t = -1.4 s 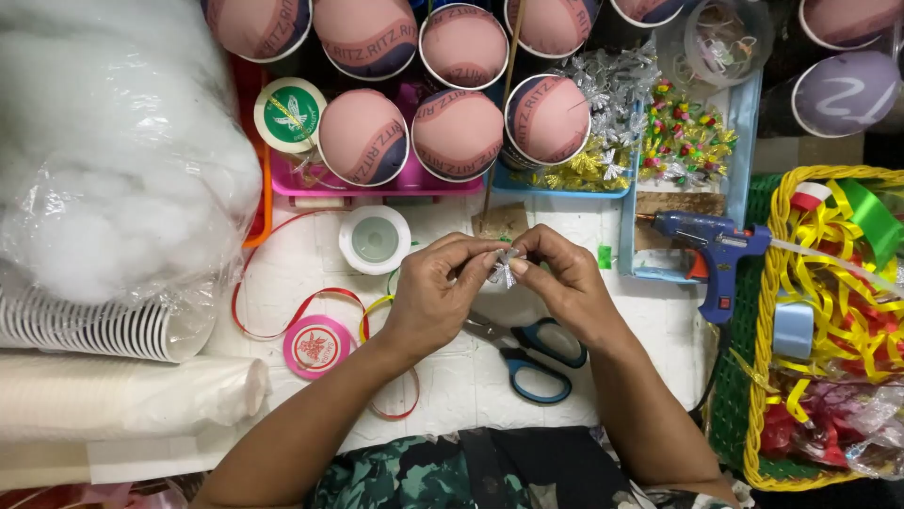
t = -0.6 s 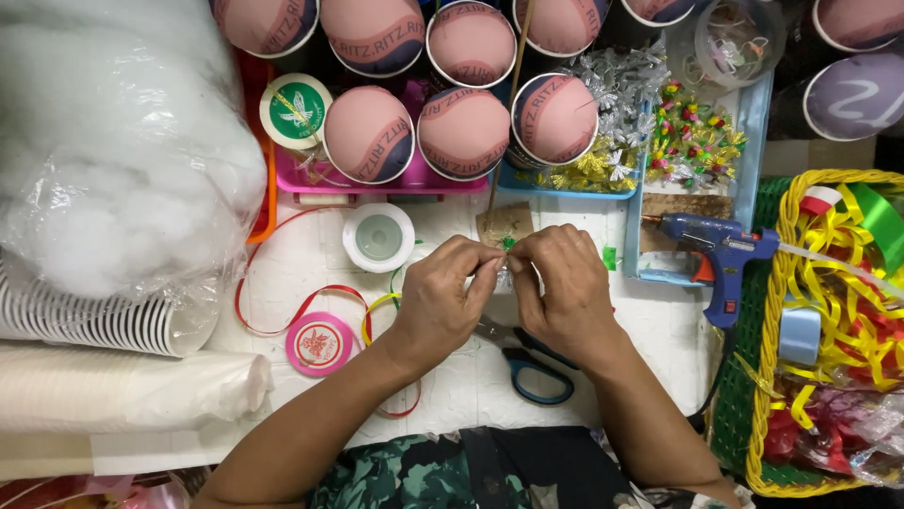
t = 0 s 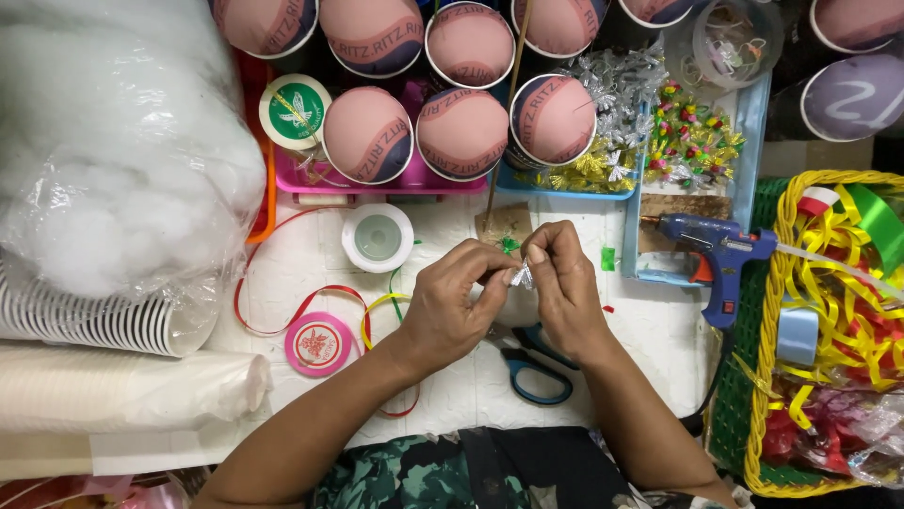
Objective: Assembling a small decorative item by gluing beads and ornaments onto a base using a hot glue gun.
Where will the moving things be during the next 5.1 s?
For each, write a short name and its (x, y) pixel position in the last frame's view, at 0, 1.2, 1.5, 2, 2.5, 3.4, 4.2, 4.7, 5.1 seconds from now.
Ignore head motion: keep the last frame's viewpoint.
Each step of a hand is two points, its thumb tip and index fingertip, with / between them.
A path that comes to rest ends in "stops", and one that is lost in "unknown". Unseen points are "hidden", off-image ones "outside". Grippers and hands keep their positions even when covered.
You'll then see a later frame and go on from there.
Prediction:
silver tinsel bow: (521, 274) (514, 287) (515, 271) (506, 279) (505, 282) (491, 249) (491, 233) hidden hidden
gold tinsel ornament with colorful beads: hidden hidden hidden hidden hidden hidden (720, 121) (593, 265) (569, 258)
left hand: (509, 265)/(522, 265) (505, 290)/(505, 291) (500, 276)/(504, 274) (499, 276)/(502, 260) (495, 280)/(496, 272) (480, 256)/(490, 242) (495, 241)/(491, 214) (579, 273)/(586, 272) (550, 256)/(556, 262)
right hand: (540, 246)/(532, 255) (520, 282)/(517, 295) (512, 276)/(509, 279) (506, 283)/(518, 297) (506, 287)/(511, 288) (690, 137)/(712, 119) (728, 122)/(735, 124) (593, 279)/(607, 266) (612, 271)/(602, 253)

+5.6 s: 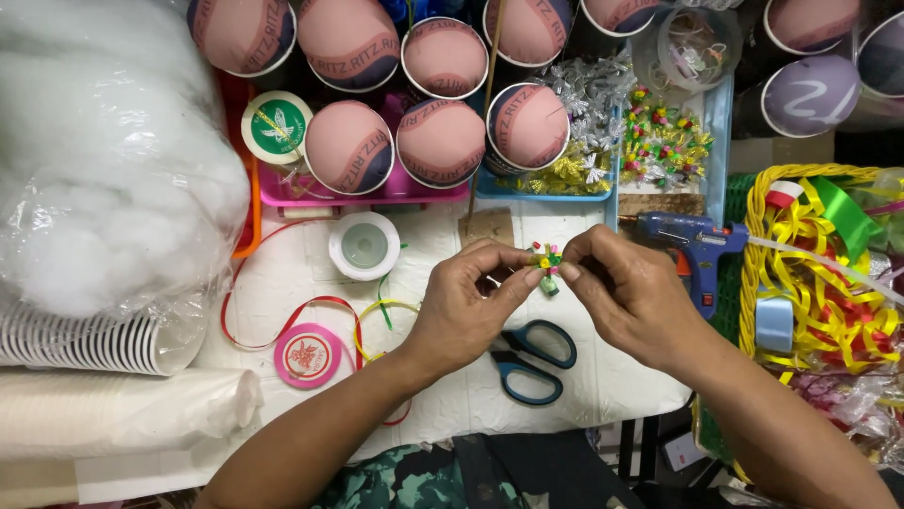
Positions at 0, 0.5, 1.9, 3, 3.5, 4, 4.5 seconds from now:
gold tinsel ornament with colorful beads: (547, 260) (544, 267) (546, 248) (675, 136) hidden hidden hidden
left hand: (537, 267)/(540, 258) (530, 277)/(533, 265) (525, 276)/(527, 253) (486, 265)/(491, 258) (467, 268)/(473, 259) (449, 253)/(456, 237) (471, 268)/(465, 253)
right hand: (564, 265)/(563, 268) (572, 244)/(567, 246) (558, 258)/(554, 262) (682, 146)/(691, 152) (696, 146)/(695, 144) (703, 172)/(707, 154) (522, 260)/(514, 244)

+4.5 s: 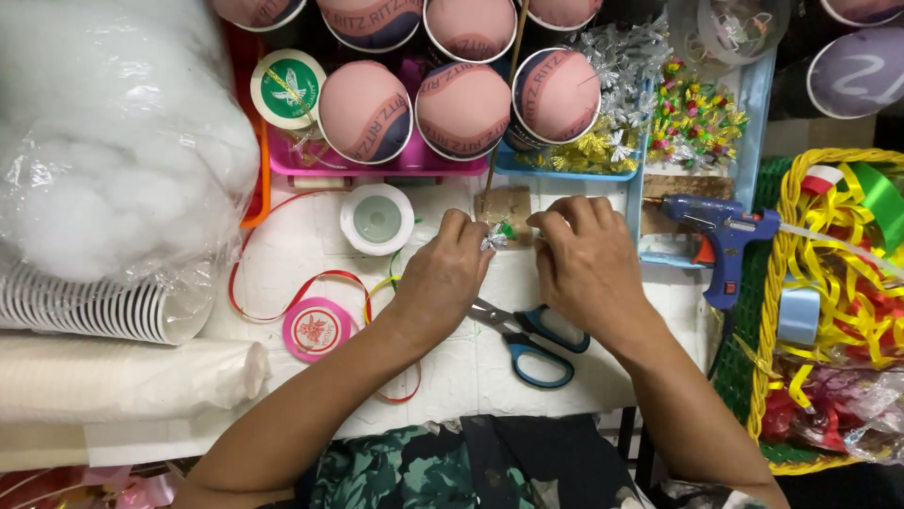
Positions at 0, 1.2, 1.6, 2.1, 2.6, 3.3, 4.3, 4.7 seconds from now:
silver tinsel bow: (493, 240) (446, 282) (458, 266) (504, 214) (499, 218) (499, 217) (506, 222) (506, 222)
left hand: (489, 246)/(483, 231) (444, 297)/(442, 288) (447, 276)/(445, 271) (501, 224)/(495, 214) (477, 245)/(473, 233) (470, 273)/(471, 273) (479, 250)/(501, 221) (496, 241)/(499, 198)
right hand: (543, 239)/(535, 223) (479, 241)/(476, 243) (529, 274)/(530, 273) (539, 233)/(531, 224) (518, 239)/(505, 220) (520, 239)/(507, 218) (708, 303)/(726, 300) (569, 281)/(568, 257)

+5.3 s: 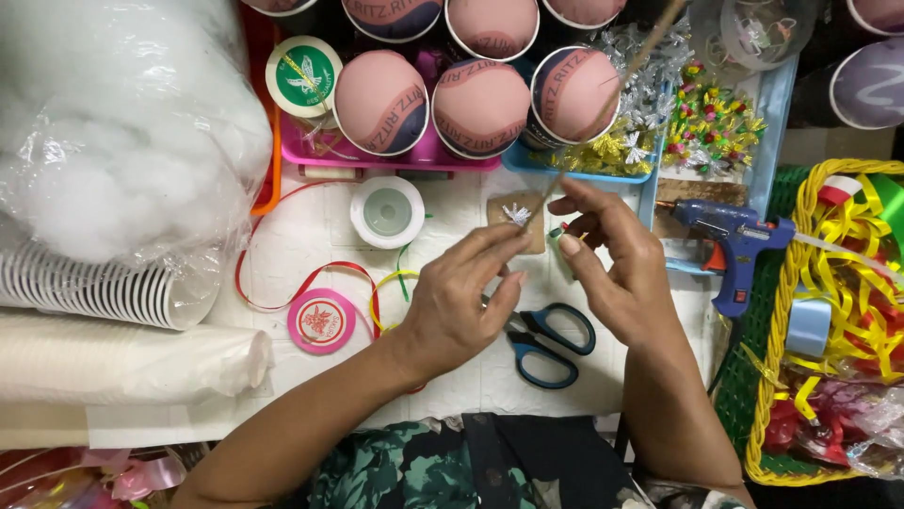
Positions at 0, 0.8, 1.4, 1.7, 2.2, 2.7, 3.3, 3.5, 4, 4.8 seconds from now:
long wooden skewer: (600, 113) (518, 210) (487, 210) (495, 204) (497, 204) (634, 184) (525, 233) (577, 224) (624, 180) (568, 183)
light green thread spool: (562, 247) (562, 247) (562, 247) (562, 247) (562, 247) (562, 247) (562, 247) (604, 255) (588, 252) (585, 276)
left hand: (521, 271)/(534, 234) (498, 240)/(491, 228) (478, 249)/(473, 258) (435, 278)/(428, 284) (323, 300)/(323, 308) (379, 347)/(400, 313) (424, 317)/(420, 309) (432, 296)/(427, 278) (507, 316)/(516, 338) (524, 366)/(512, 265)
right hand: (567, 236)/(566, 183) (579, 265)/(560, 246) (538, 250)/(516, 225) (542, 252)/(523, 231) (538, 253)/(516, 221) (629, 253)/(605, 232) (576, 272)/(590, 267) (602, 280)/(613, 282) (594, 271)/(575, 264) (591, 289)/(578, 292)

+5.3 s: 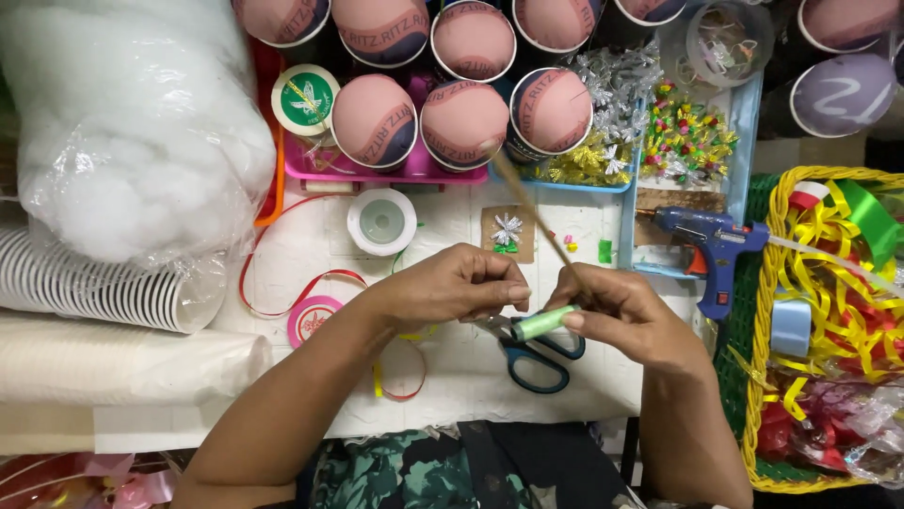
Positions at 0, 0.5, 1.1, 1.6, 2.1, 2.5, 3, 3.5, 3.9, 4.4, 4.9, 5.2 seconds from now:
small green foil bow: (506, 247) (506, 247) (506, 247) (506, 247) (506, 247) (506, 247) (506, 247) (506, 247) (512, 252) (510, 233) (521, 238) (526, 243)
long wooden skewer: (538, 221) (530, 190) (570, 232) (548, 242) (555, 195) (753, 214) (696, 274) (675, 264) (671, 263) (678, 264) (605, 206) (578, 218)
light green thread spool: (545, 322) (532, 281) (538, 328) (528, 290) (469, 236) (455, 217) (448, 218) stops
left hand: (527, 293)/(522, 313) (519, 305)/(518, 323) (513, 275)/(516, 292) (503, 260)/(506, 279) (471, 240)/(470, 221) (429, 227)/(444, 241) (507, 254)/(487, 245) (497, 251)/(488, 251) (501, 251)/(493, 257) (499, 231)/(492, 238) (509, 238)/(507, 247) (509, 253)/(507, 259)
right hand: (563, 314)/(550, 310) (554, 280)/(547, 273) (554, 316)/(541, 307) (550, 280)/(539, 278) (550, 239)/(538, 226) (708, 249)/(665, 256) (607, 255)/(591, 255) (589, 249)/(573, 250) (591, 250)/(576, 252) (629, 257)/(612, 257) (608, 284)/(622, 299) (599, 279)/(608, 278)

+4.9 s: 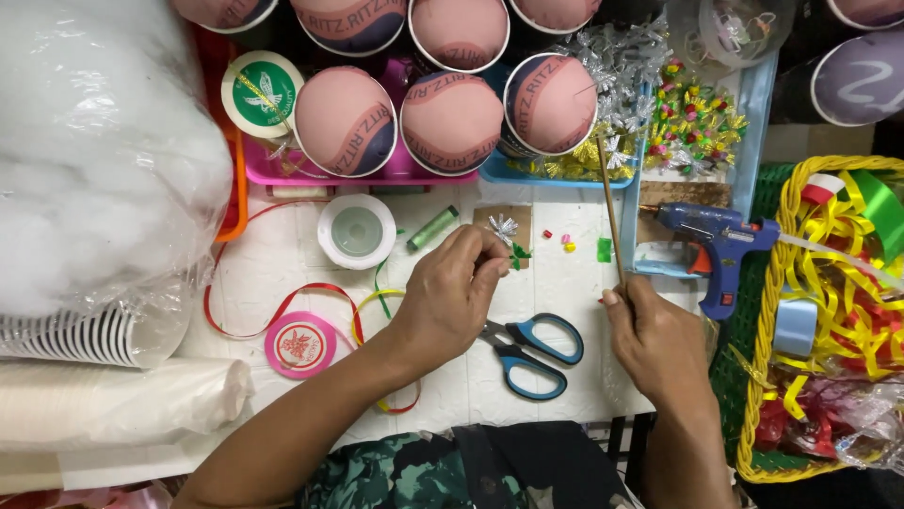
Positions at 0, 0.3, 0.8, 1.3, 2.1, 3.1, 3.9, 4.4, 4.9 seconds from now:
silver tinsel bow: (501, 228) (501, 228) (501, 228) (501, 228) (501, 228) (501, 228) (502, 235) (511, 247) (514, 245)
small green foil bow: (518, 256) (525, 263) (549, 295) (550, 292) (542, 303) (499, 238) (494, 228) (492, 235) (497, 240)
long wooden skewer: (612, 219) (582, 230) (586, 250) stops
blue hot glue gun: (720, 238) (720, 238) (720, 238) (720, 238) (720, 238) (724, 239) (751, 267) (666, 292) (641, 283)
small brown cardboard square: (503, 235) (503, 235) (503, 235) (503, 235) (503, 235) (503, 235) (504, 240) (512, 253) (515, 251)
left hand: (504, 255)/(502, 263) (505, 272)/(503, 279) (551, 312)/(536, 317) (531, 290)/(539, 270) (534, 301)/(528, 302) (487, 244)/(488, 247) (481, 239)/(479, 232) (478, 241)/(479, 243) (482, 248)/(487, 249)
right hand: (609, 291)/(623, 305) (599, 284)/(608, 281) (572, 287)/(535, 320) (560, 304)/(551, 313) (552, 296)/(546, 305) (717, 294)/(753, 275) (719, 312)/(772, 276) (650, 317)/(657, 301) (622, 305)/(629, 298)

